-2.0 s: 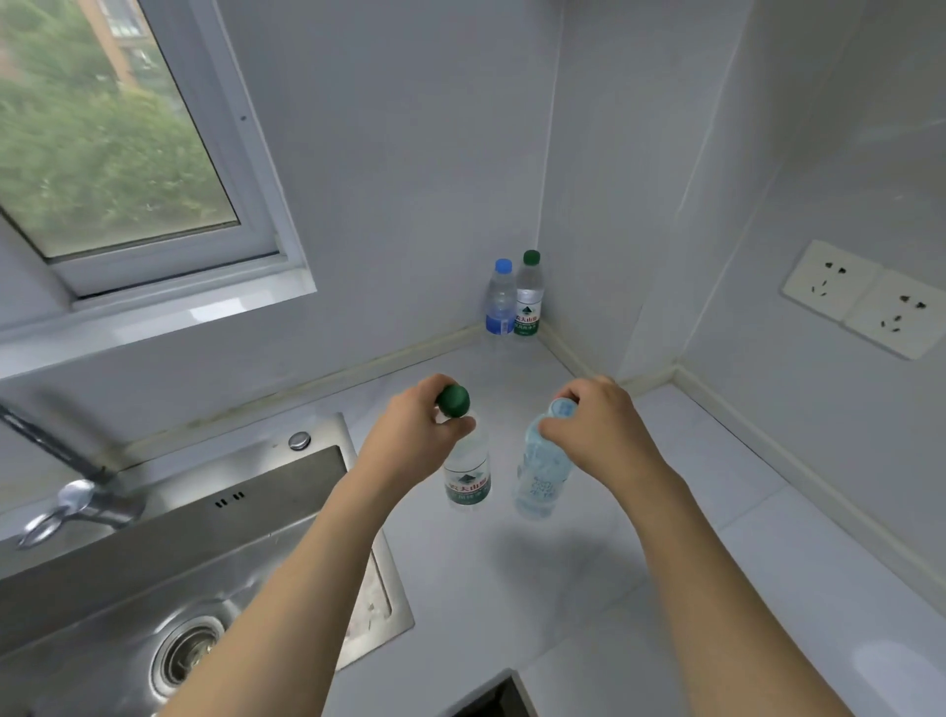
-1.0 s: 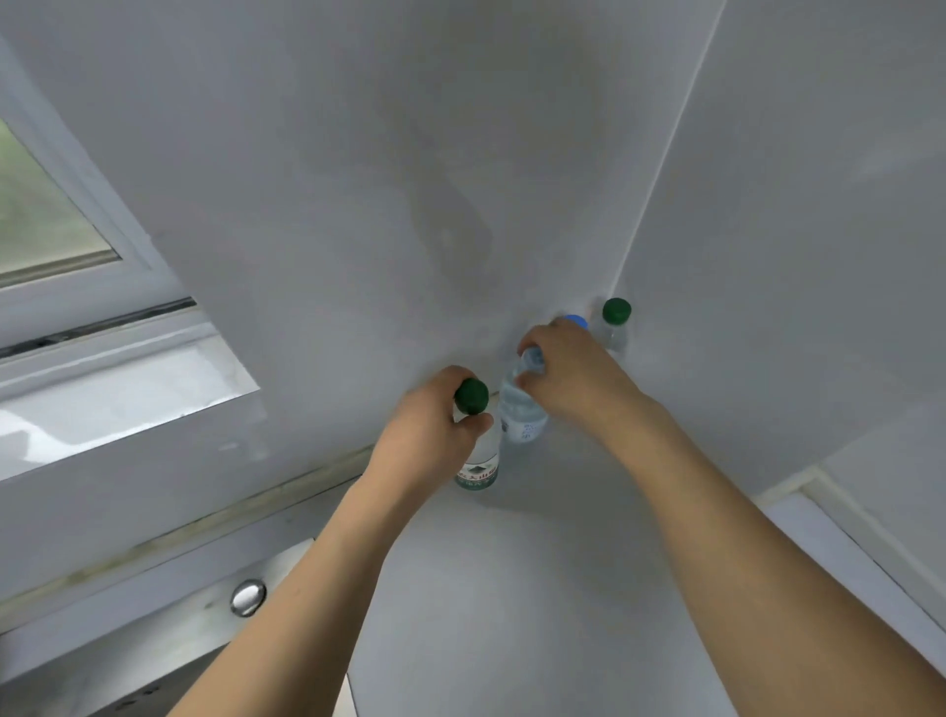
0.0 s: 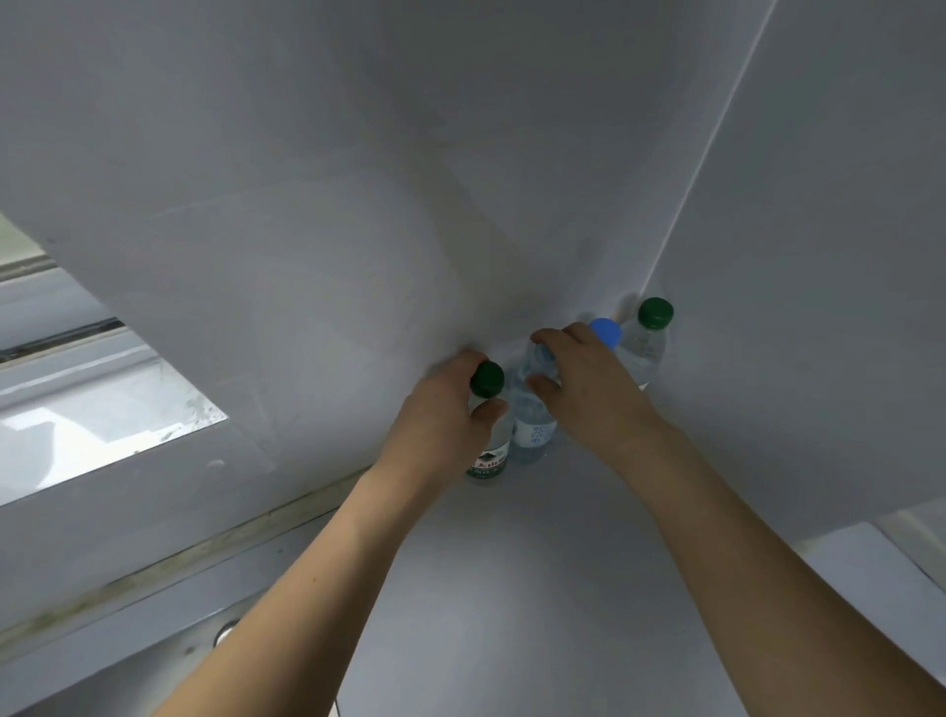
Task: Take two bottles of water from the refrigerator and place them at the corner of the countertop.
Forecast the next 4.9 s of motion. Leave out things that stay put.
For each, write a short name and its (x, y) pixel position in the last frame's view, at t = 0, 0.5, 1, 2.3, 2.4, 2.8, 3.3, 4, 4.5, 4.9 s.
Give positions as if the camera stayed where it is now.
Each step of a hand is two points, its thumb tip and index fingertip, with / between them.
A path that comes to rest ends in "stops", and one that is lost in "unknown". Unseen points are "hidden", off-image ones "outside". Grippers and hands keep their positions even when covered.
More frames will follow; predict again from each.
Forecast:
green-capped water bottle: (491, 430) (504, 523) (504, 523) hidden hidden hidden hidden hidden hidden hidden
left hand: (498, 394)/(491, 368) (552, 419)/(525, 342) outside unknown
right hand: (532, 371)/(533, 330) (658, 456)/(668, 374) outside unknown

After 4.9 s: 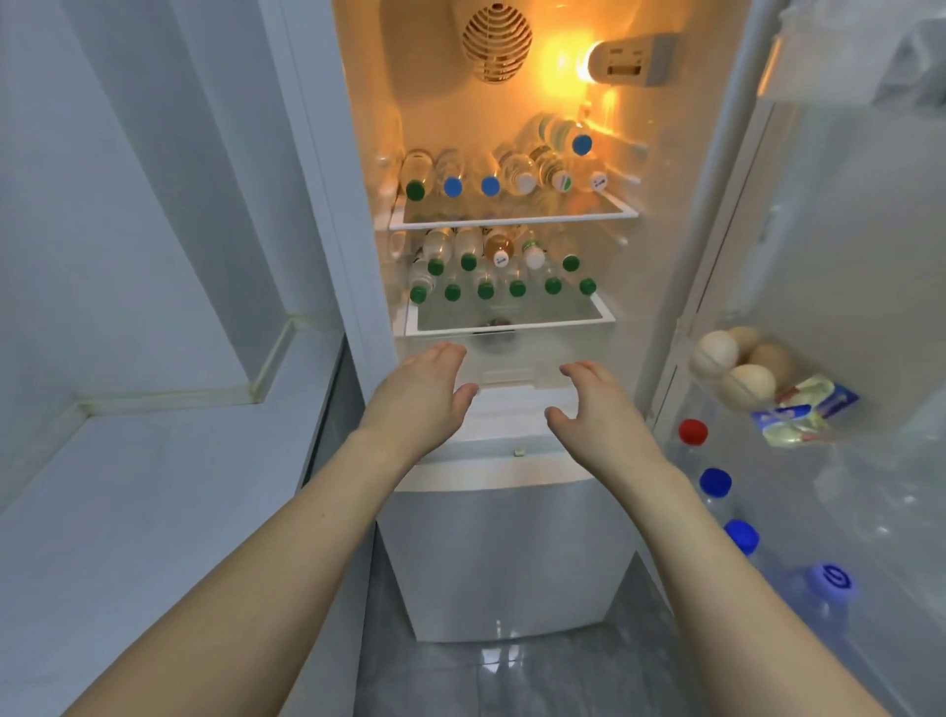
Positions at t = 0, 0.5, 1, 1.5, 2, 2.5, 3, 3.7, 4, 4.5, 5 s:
white-capped bottle with blue label: (516, 172) (516, 172) (516, 172) (516, 172) (516, 172) (519, 166) (513, 165) (549, 161) (549, 149) (545, 151) (517, 147)
blue-capped bottle with blue label: (563, 135) (563, 135) (563, 135) (563, 135) (563, 135) (563, 126) (572, 130) (584, 124) (593, 134) (596, 131) (584, 136)
left hand: (473, 379)/(461, 343) (505, 306)/(497, 283) (528, 219)/(524, 203) (535, 173)/(531, 156) (538, 183)/(527, 137) (537, 184)/(523, 149) (529, 190)/(532, 165) (550, 146)/(543, 123) (560, 75)/(548, 63) (558, 56)/(546, 56) (517, 39)/(505, 45)
right hand: (552, 404)/(564, 362) (552, 341)/(566, 307) (572, 220)/(574, 198) (569, 157)/(590, 133) (566, 143)/(585, 119) (568, 138)/(587, 114) (578, 140)/(595, 135) (597, 106)/(612, 101) (596, 86)/(615, 79) (600, 79)/(620, 74) (588, 44)/(613, 32)

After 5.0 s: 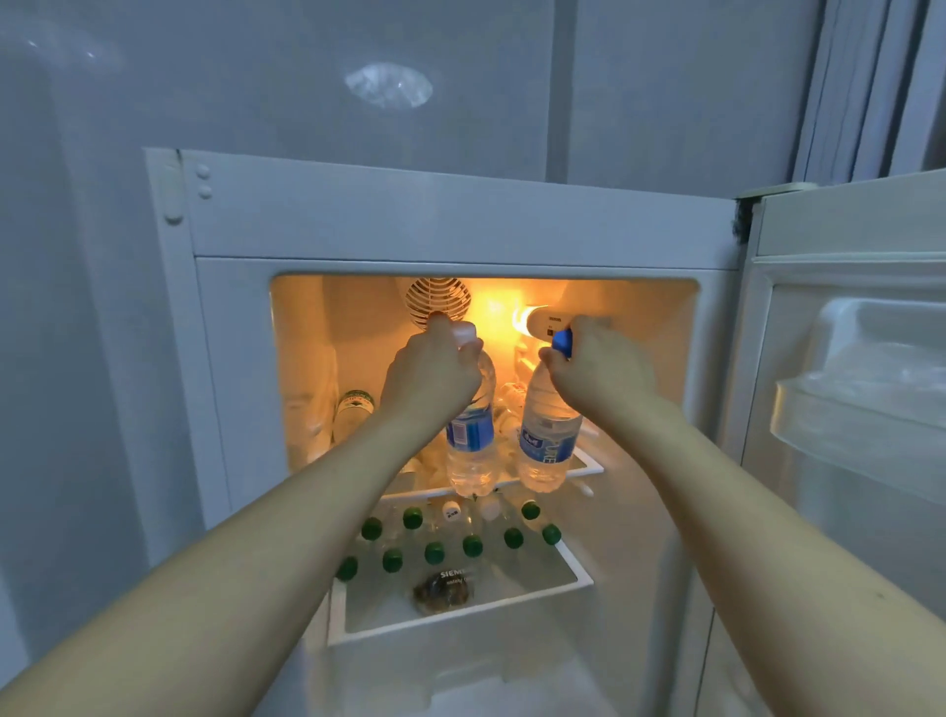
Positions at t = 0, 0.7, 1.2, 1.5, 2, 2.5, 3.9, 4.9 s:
white-capped bottle with blue label: (470, 418) (282, 604) outside hidden hidden hidden hidden hidden
blue-capped bottle with blue label: (550, 420) (426, 646) outside hidden hidden hidden hidden hidden
left hand: (474, 335)/(460, 338) (242, 536)/(206, 556) unknown
right hand: (548, 341)/(568, 328) (408, 535)/(438, 519) outside unknown

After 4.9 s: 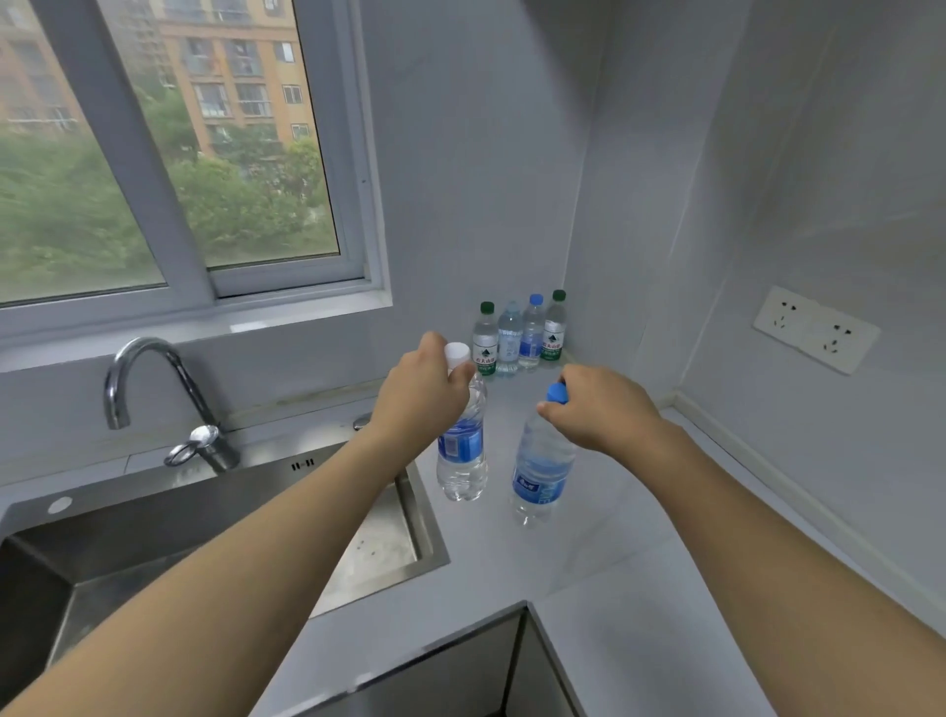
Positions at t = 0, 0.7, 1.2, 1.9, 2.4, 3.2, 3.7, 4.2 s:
white-capped bottle with blue label: (461, 429) (472, 345) (448, 310) (434, 319) (433, 328) (437, 320) (448, 317) (462, 314)
blue-capped bottle with blue label: (542, 458) (529, 375) (491, 339) (465, 331) stops
left hand: (467, 356)/(447, 356) (462, 307)/(447, 312) (448, 296)/(434, 298) (435, 315)/(426, 313) (431, 326)/(424, 323) (435, 319)/(427, 313) (466, 302)/(456, 285) (642, 327)/(639, 301)
right hand: (542, 397)/(568, 397) (528, 333)/(545, 333) (493, 313)/(502, 312) (466, 316)/(471, 312) (457, 312)/(462, 308) (457, 315)/(459, 305) (520, 322)/(525, 306) (703, 354)/(725, 328)

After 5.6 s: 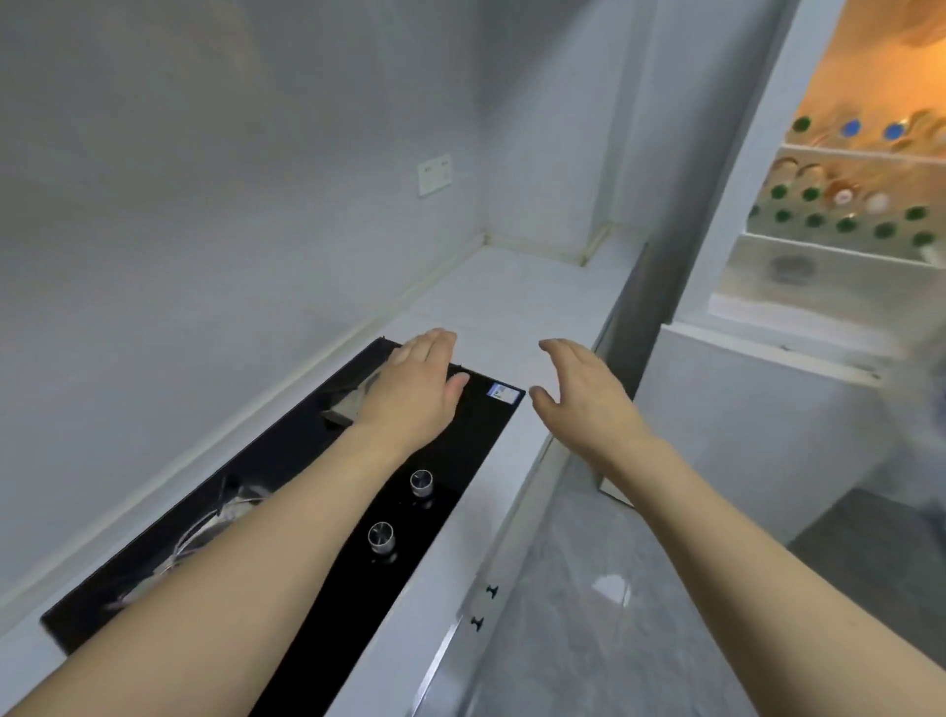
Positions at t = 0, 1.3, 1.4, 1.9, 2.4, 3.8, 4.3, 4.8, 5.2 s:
blue-capped bottle with blue label: (847, 123) (847, 123) (847, 123) (847, 123) (847, 123) (862, 115) (864, 116) (879, 101) (892, 88)
unlabeled clear bottle with blue cap: (891, 126) (891, 126) (891, 126) (891, 126) (891, 126) (903, 119) (907, 117) (931, 102) outside
left hand: (462, 369)/(450, 330) (805, 272)/(801, 245) (802, 258)/(798, 232) (824, 205)/(829, 176) (856, 158)/(851, 148) (871, 127)/(841, 129) (869, 128)/(845, 132) (899, 87)/(870, 96) (938, 30)/(913, 38)
right hand: (536, 382)/(545, 336) (864, 301)/(884, 274) (858, 285)/(879, 259) (874, 222)/(897, 199) (914, 171)/(925, 156) (894, 134)/(920, 130) (908, 130)/(925, 125) outside outside

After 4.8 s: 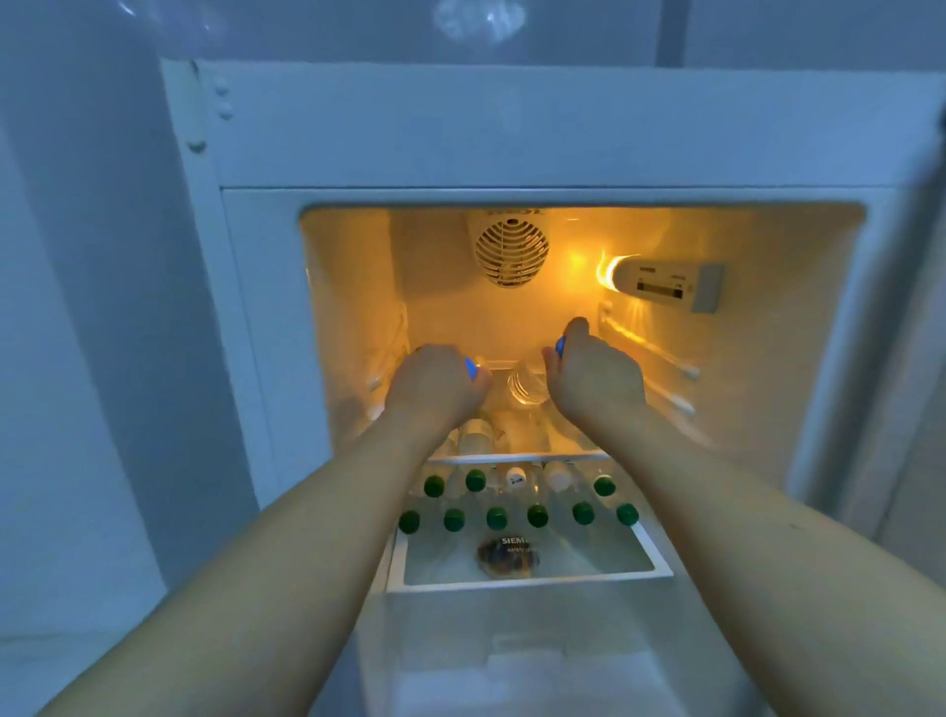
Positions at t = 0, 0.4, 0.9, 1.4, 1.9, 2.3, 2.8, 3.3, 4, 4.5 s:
blue-capped bottle with blue label: (467, 378) (461, 387) (470, 431) (463, 704) outside outside outside hidden hidden hidden
unlabeled clear bottle with blue cap: (532, 378) (577, 378) (622, 419) (589, 678) outside outside outside outside hidden hidden
left hand: (481, 363)/(453, 372) (479, 297)/(447, 311) (495, 291)/(449, 312) (473, 562)/(431, 601) (380, 638)/(329, 678) outside outside unknown
right hand: (550, 340)/(572, 334) (594, 269)/(620, 270) (602, 277)/(644, 288) (552, 533)/(591, 546) (484, 612)/(520, 601) outside/(315, 695) outside outside unknown

